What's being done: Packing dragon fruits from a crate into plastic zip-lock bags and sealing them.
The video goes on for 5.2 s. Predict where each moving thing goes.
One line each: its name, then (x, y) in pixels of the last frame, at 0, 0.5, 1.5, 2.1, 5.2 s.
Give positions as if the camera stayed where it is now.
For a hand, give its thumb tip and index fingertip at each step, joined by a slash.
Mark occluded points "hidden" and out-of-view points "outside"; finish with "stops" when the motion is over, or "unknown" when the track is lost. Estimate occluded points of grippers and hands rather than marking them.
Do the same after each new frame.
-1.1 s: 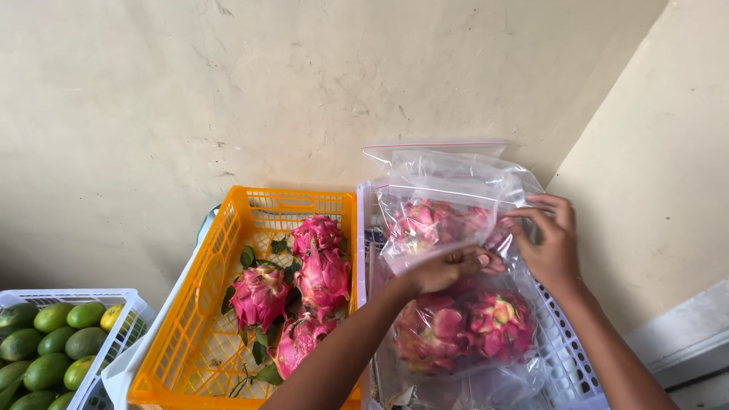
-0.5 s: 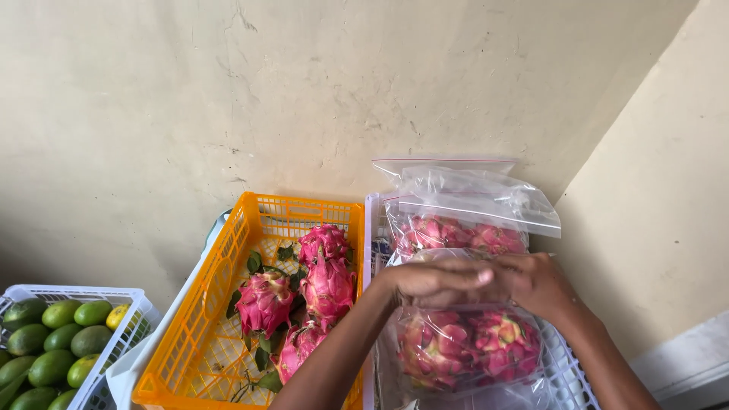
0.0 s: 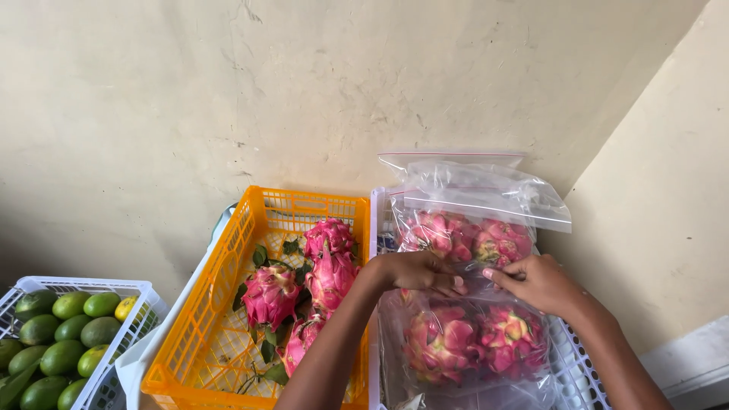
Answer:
zip-lock bag filled with dragon fruits: (473, 334) (475, 331) (480, 321) (478, 311) (469, 322)
empty clear zip-lock bag: hidden hidden hidden (471, 396) (579, 279)
left hand: (456, 283)/(468, 285) (462, 244)/(478, 241) (488, 370)/(481, 303) (495, 296)/(507, 298) (485, 332)/(514, 359)
right hand: (495, 276)/(495, 287) (512, 245)/(502, 273) (525, 348)/(531, 354) (499, 406)/(460, 396) (631, 95)/(617, 104)

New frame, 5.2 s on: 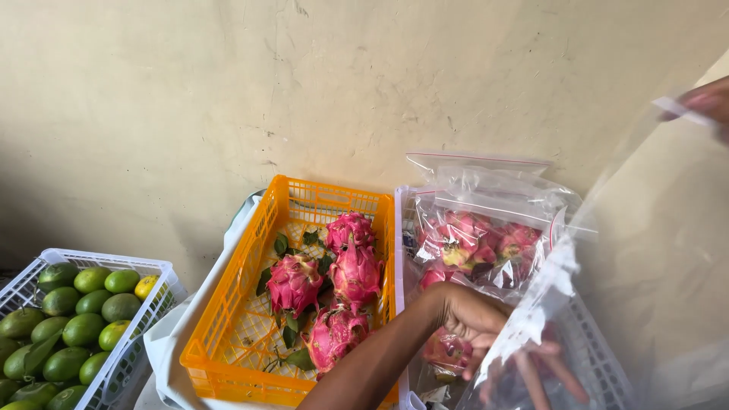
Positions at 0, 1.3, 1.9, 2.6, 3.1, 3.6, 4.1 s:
empty clear zip-lock bag: (615, 279) (371, 314) (400, 320) (396, 321) (399, 325) (393, 319) (392, 319)
left hand: (522, 324)/(546, 353) (379, 240)/(375, 234) (394, 251)/(380, 257) (389, 258)/(388, 266) (383, 267)/(390, 269) (382, 251)/(391, 263) (382, 246)/(381, 262)
right hand: (676, 102)/(660, 111) (392, 245)/(392, 241) (401, 255)/(404, 254) (396, 253)/(403, 253) (393, 260)/(404, 258) (394, 248)/(400, 256) (410, 253)/(395, 247)

